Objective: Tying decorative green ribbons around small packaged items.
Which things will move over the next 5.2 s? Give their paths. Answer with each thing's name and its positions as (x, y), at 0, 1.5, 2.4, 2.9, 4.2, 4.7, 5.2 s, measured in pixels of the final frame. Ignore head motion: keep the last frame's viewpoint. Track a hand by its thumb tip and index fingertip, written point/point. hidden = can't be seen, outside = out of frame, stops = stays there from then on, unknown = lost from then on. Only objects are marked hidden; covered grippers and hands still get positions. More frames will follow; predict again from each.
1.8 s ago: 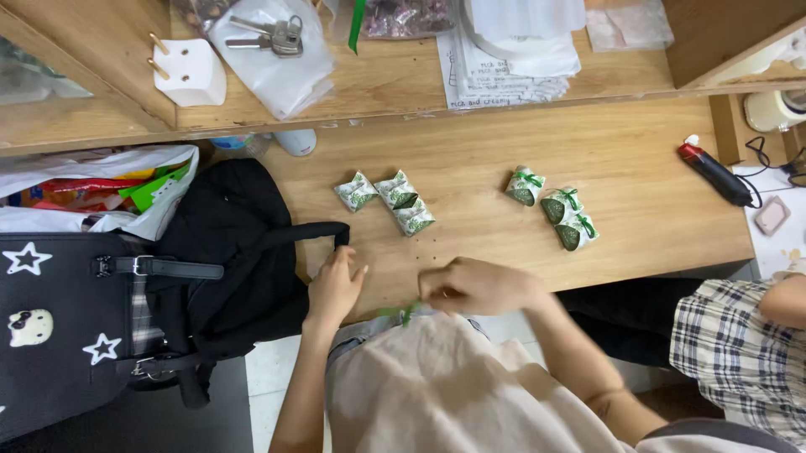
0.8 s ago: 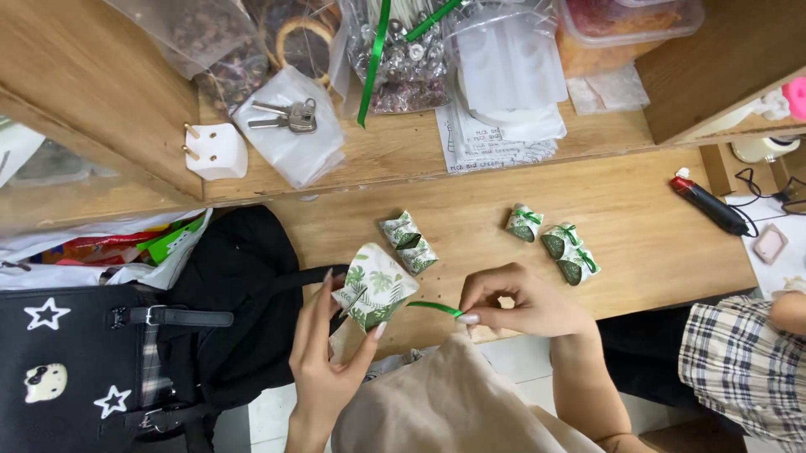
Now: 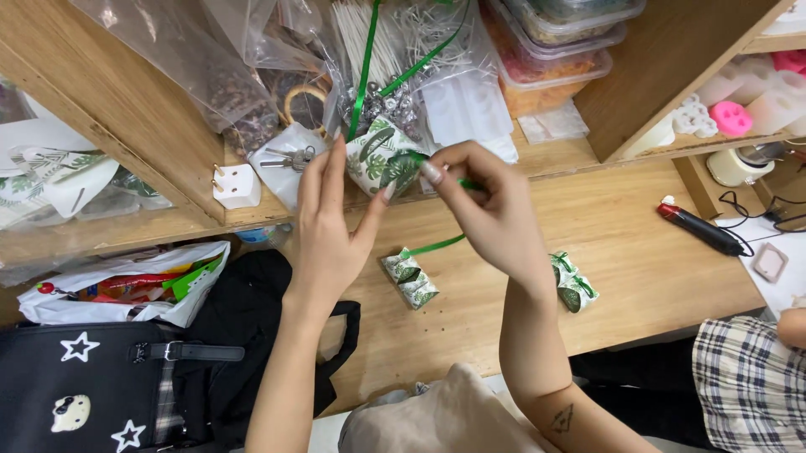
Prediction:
small leaf-patterned gift box: (384, 159) (378, 171) (379, 170) (379, 168) (385, 176) (385, 177) (392, 173)
green satin ribbon: (469, 189) (461, 189) (459, 193) (461, 185) (427, 172) stops
left hand: (385, 196)/(342, 136) (382, 190)/(346, 137) (379, 188)/(349, 139) (379, 186)/(353, 138) (352, 172)/(349, 156) (353, 183)/(349, 178) (387, 183)/(331, 143)
right hand: (433, 175)/(431, 169) (430, 178)/(435, 171) (428, 182)/(433, 175) (432, 167)/(433, 173) (399, 163)/(403, 160) stops

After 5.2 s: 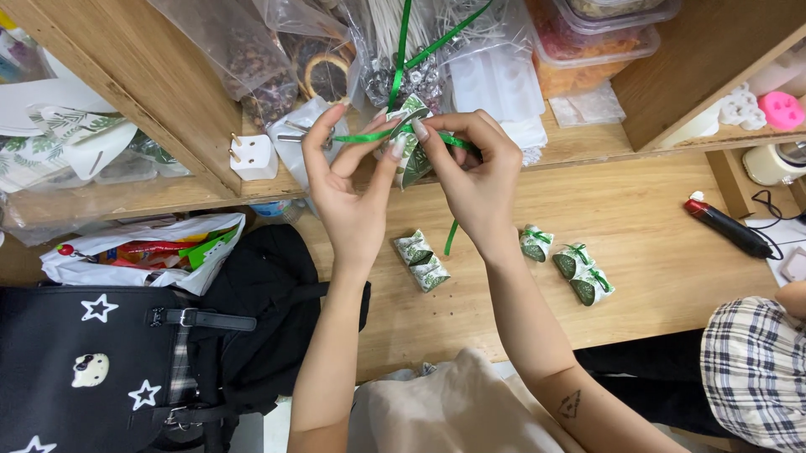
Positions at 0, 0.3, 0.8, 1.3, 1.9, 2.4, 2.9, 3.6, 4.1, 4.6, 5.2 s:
small leaf-patterned gift box: (411, 142) (411, 145) (413, 143) (416, 145) (417, 149) (412, 148) (423, 145) (421, 147) (422, 146) stops
green satin ribbon: (447, 140) (436, 135) (414, 120) (388, 111) (397, 111) (395, 98) (426, 89) (423, 108) (429, 138) (423, 119) (427, 108)
left hand: (405, 152)/(348, 105) (390, 133)/(382, 119) (382, 124)/(372, 107) (383, 134)/(371, 118) (383, 127)/(386, 100) (384, 127)/(386, 99) (400, 118)/(400, 102) (393, 117)/(393, 101) (400, 119)/(398, 104) (402, 117)/(400, 102) (404, 126)/(402, 112)
right hand: (422, 130)/(427, 125) (432, 147)/(440, 113) (467, 144)/(442, 128) (365, 94)/(371, 76) (393, 98)/(388, 86) (392, 93)/(392, 85) (443, 24)/(442, 2) (479, 120)/(441, 110) (529, 125)/(506, 120) (468, 155)/(444, 119) (453, 93)/(459, 76)

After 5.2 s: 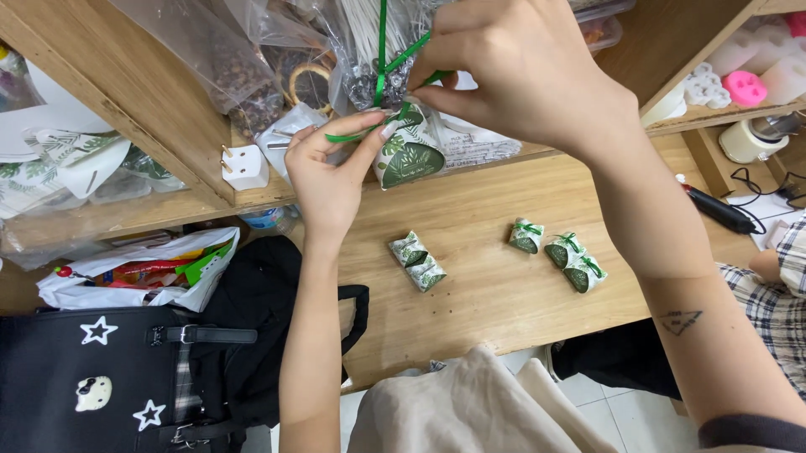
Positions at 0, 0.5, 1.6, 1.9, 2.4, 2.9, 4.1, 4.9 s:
small leaf-patterned gift box: (408, 148) (408, 149) (418, 150) (419, 151) (420, 154) (431, 232) (426, 307) (422, 308)
green satin ribbon: (403, 111) (389, 108) (402, 116) (417, 113) (423, 111) (428, 195) (409, 286) (409, 284)
left hand: (383, 131)/(380, 117) (386, 126)/(374, 100) (398, 129)/(397, 113) (397, 131)/(392, 117) (398, 133)/(395, 119) (397, 215)/(396, 203) (407, 292)/(408, 282) (408, 294)/(407, 284)
right hand: (425, 94)/(429, 78) (377, 97)/(364, 81) (413, 77)/(412, 55) (540, 85)/(489, 106) (492, 113)/(447, 129) (618, 259)/(521, 266) (499, 307)/(453, 302) (468, 292)/(441, 298)

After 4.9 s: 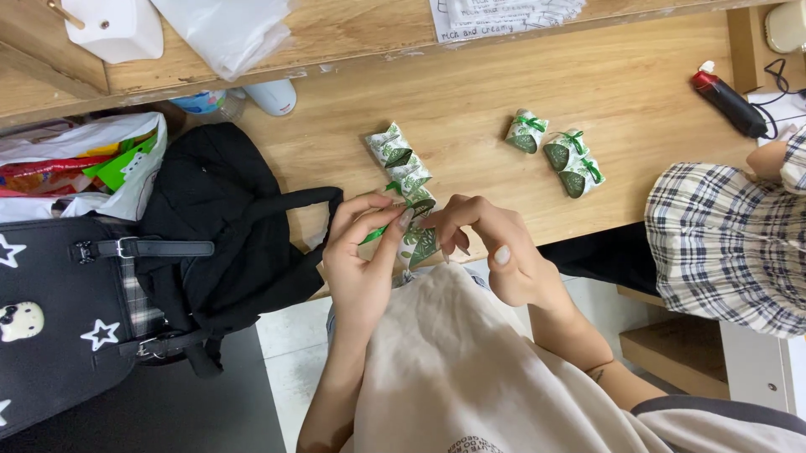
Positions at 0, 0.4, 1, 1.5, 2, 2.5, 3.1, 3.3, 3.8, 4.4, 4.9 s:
small leaf-patterned gift box: (417, 239) (420, 238) (427, 235) (425, 234) (432, 233) (433, 235) (432, 234) (429, 233) (434, 242) (430, 236) (421, 246)
green satin ribbon: (403, 208) (405, 205) (403, 205) (405, 199) (414, 208) (414, 207) (410, 208) (414, 207) (437, 221) (424, 213) (415, 216)
right hand: (498, 252)/(447, 236) (519, 248)/(456, 241) (559, 214)/(474, 233) (531, 238)/(462, 246) (532, 212)/(462, 233) (564, 171)/(498, 216) (532, 175)/(480, 221) (532, 175)/(481, 221) (520, 174)/(497, 176) (433, 239)/(435, 212) (433, 231)/(436, 218)

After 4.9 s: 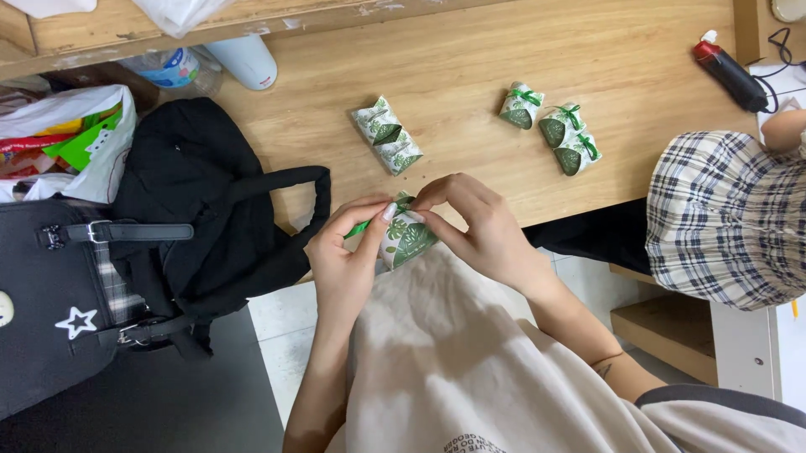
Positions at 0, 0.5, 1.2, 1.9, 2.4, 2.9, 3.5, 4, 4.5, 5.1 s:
small leaf-patterned gift box: (407, 235) (407, 262) (404, 273) (402, 270) (400, 275) stops
green satin ribbon: (401, 205) (407, 232) (416, 236) (415, 239) (407, 238) (405, 243) (401, 235) (377, 245) (376, 242) (385, 240)
left hand: (384, 211)/(386, 202) (388, 234)/(394, 229) (404, 244)/(410, 244) (400, 240)/(404, 238) (400, 247)/(403, 229) (389, 255)/(394, 245) (388, 247)/(384, 248) (370, 248)/(369, 250) (375, 244)/(372, 246) (380, 244)/(377, 246)
right hand: (418, 220)/(421, 207) (427, 240)/(420, 209) (421, 225)/(425, 218) (423, 235)/(424, 224) (412, 225)/(416, 218) (409, 247)/(413, 240) (458, 164)/(431, 178) (469, 184)/(402, 227) (449, 201)/(392, 242) (468, 167)/(426, 209)

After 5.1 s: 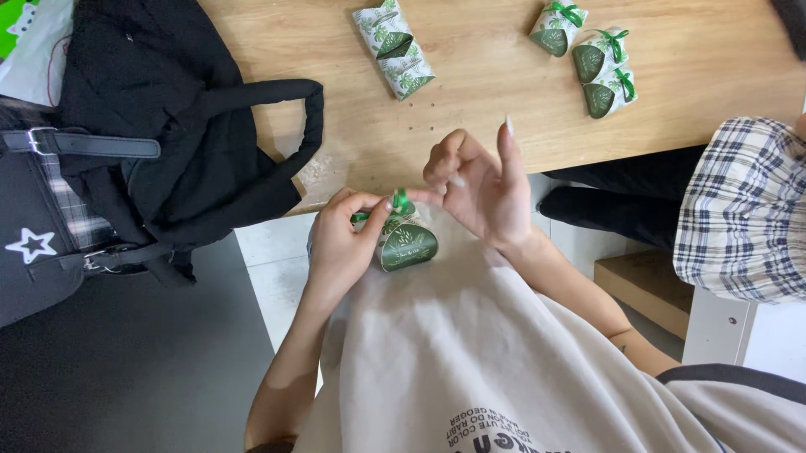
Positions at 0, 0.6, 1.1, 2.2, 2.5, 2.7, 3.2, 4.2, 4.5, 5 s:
green satin ribbon: (398, 201) (413, 194) (419, 206) (406, 196) (404, 197) (405, 194) (411, 197) (412, 196) (407, 201) (395, 207)
left hand: (389, 204)/(385, 206) (390, 203)/(386, 204) (387, 201)/(383, 204) (398, 205)/(395, 208) (396, 207)/(393, 207) (395, 208)/(394, 207) (399, 219)/(404, 197) (401, 208)/(399, 204) (399, 210)/(393, 209) (392, 209)/(385, 213)
right hand: (508, 125)/(451, 170) (402, 202)/(395, 196) (436, 214)/(427, 201) (405, 182)/(408, 168) (406, 185)/(411, 172) (410, 184)/(415, 171) (424, 184)/(430, 171) (411, 201)/(416, 183) (424, 167)/(433, 146) (488, 167)/(440, 176)

